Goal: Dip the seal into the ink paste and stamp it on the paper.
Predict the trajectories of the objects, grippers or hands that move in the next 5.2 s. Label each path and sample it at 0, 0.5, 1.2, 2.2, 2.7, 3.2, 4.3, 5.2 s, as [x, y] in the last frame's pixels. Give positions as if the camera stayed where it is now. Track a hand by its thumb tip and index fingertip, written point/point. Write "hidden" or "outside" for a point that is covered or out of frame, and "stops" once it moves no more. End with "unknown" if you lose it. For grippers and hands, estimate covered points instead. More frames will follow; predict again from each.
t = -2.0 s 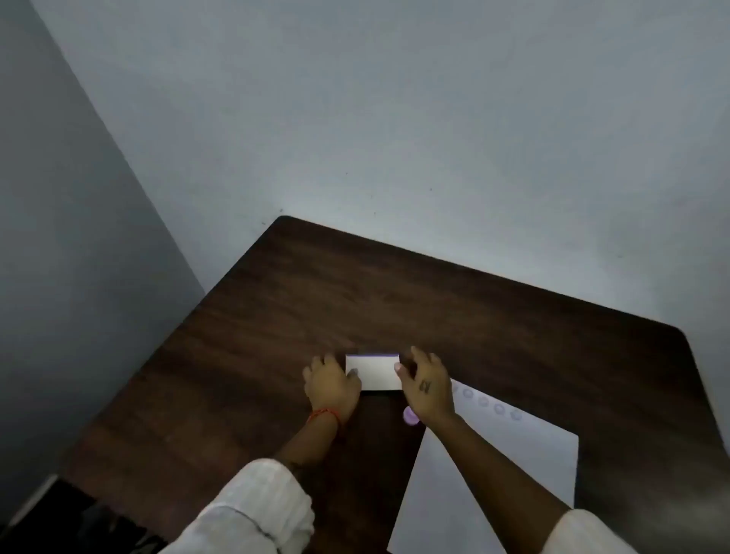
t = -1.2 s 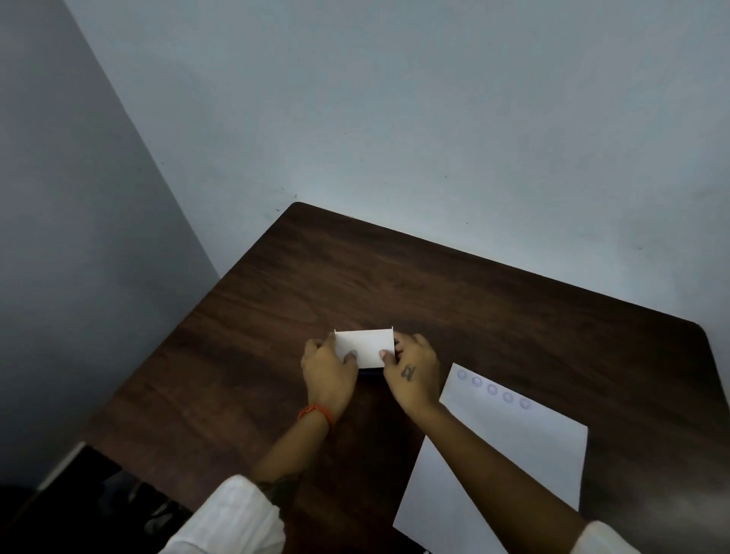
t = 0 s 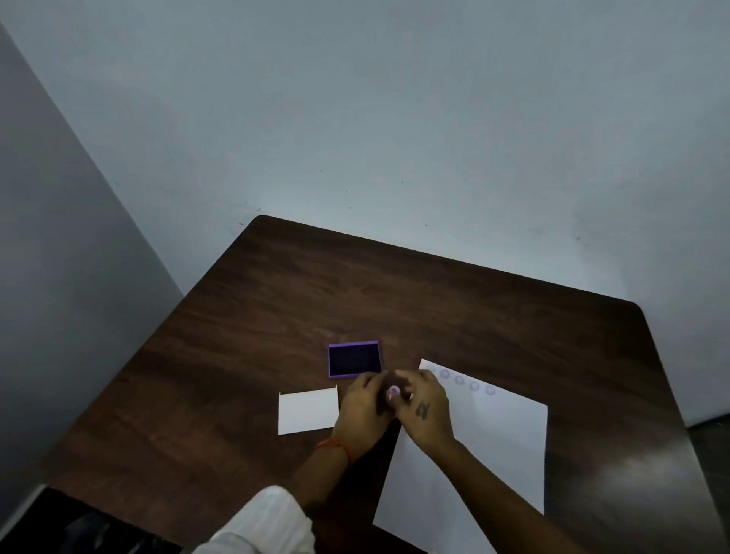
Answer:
small lilac stamp: [395, 391] [392, 386] [398, 383] [411, 359] [368, 351] [358, 363] [346, 361] [354, 354]
left hand: [397, 400]/[393, 374] [397, 392]/[395, 381] [396, 387]/[390, 375] [391, 410]/[385, 393] [356, 374]/[331, 331] [351, 371]/[333, 333] stops
right hand: [388, 381]/[393, 374] [396, 379]/[394, 378] [387, 381]/[392, 371] [423, 369]/[407, 357] [366, 347]/[364, 344] [362, 364]/[353, 349] [348, 364]/[340, 345] [352, 347]/[350, 341]

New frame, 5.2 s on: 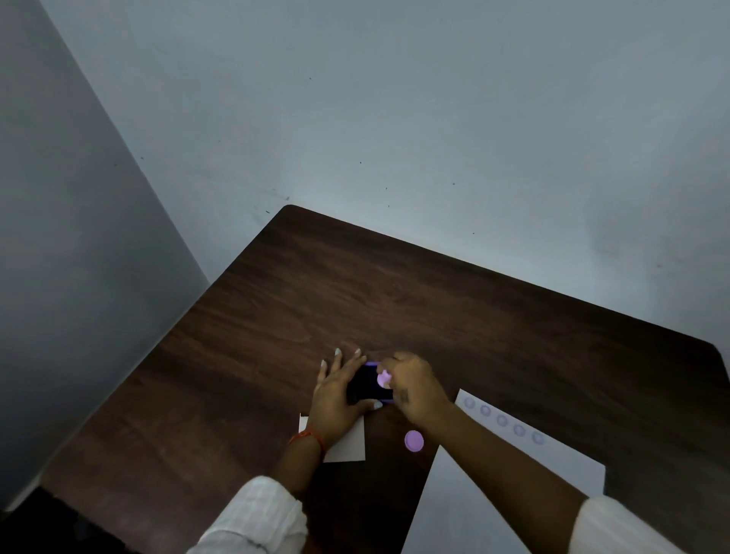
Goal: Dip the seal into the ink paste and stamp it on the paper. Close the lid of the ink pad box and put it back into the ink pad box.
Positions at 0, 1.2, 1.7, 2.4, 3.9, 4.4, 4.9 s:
small lilac stamp: [386, 378] [393, 376] [455, 370] [641, 473] [558, 446] [611, 481] [562, 530]
left hand: [377, 396]/[362, 349] [379, 395]/[363, 349] [382, 396]/[360, 343] [524, 477]/[497, 397] [524, 479]/[496, 399] [465, 456]/[448, 392] [423, 451]/[416, 431]
right hand: [384, 372]/[381, 362] [397, 388]/[387, 360] [453, 379]/[449, 364] [630, 474]/[632, 461] [552, 453]/[554, 435] [601, 476]/[593, 468] outside/[548, 516]

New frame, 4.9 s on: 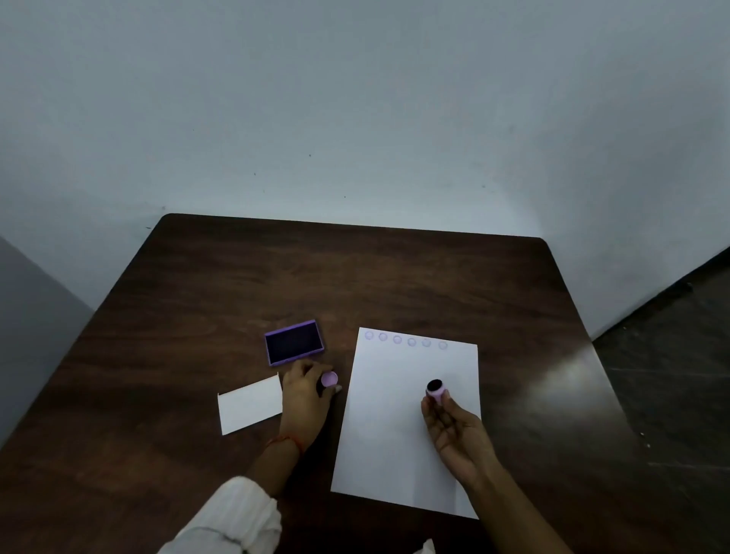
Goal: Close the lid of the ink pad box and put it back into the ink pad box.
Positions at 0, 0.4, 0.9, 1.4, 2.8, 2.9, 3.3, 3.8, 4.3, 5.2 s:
white ink pad lid: [251, 404] [251, 404] [251, 404] [251, 404] [251, 404] [251, 404] [251, 404] [253, 403] [262, 380] [297, 352]
small lilac stamp: [437, 391] [395, 376] [358, 366] [364, 359] [348, 354] [345, 354] [336, 360] [334, 361] [331, 363] hidden
round lilac stamp cap: [328, 378] [340, 373] [344, 370] [350, 361] [334, 356] [332, 357] [328, 365] stops
left hand: [337, 384]/[329, 371] [348, 376]/[343, 363] [351, 376]/[348, 350] [355, 369]/[353, 347] [339, 363]/[335, 347] [335, 362]/[332, 347] [289, 376]/[275, 346] [240, 401]/[200, 382] [251, 391]/[219, 377] [274, 363]/[264, 346]
right hand: [449, 402]/[432, 389] [390, 373]/[389, 369] [347, 363]/[349, 357] [351, 356]/[358, 349] [335, 355]/[341, 348] [331, 355]/[336, 354] [329, 357]/[329, 362] [282, 371]/[294, 344] [274, 383]/[283, 352] [310, 346]/[320, 331]

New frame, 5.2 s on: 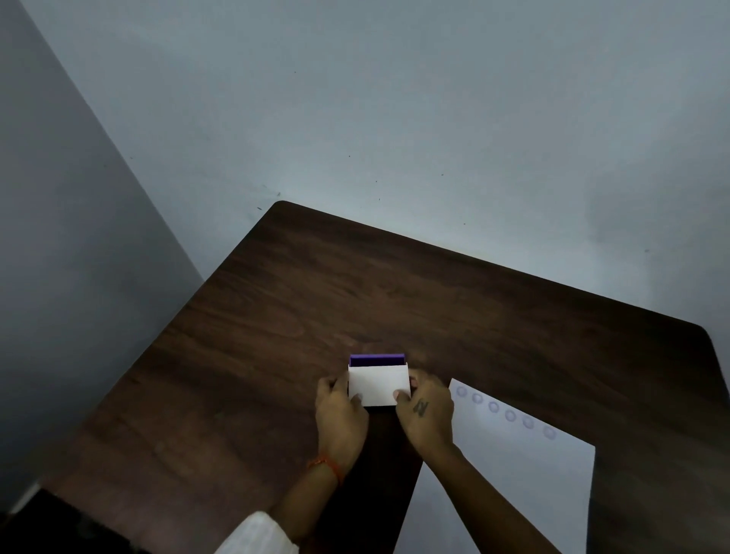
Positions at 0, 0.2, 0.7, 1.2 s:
left hand: [356, 394]/[349, 370] [356, 395]/[349, 371] [353, 386]/[350, 374] [356, 372]/[352, 384]

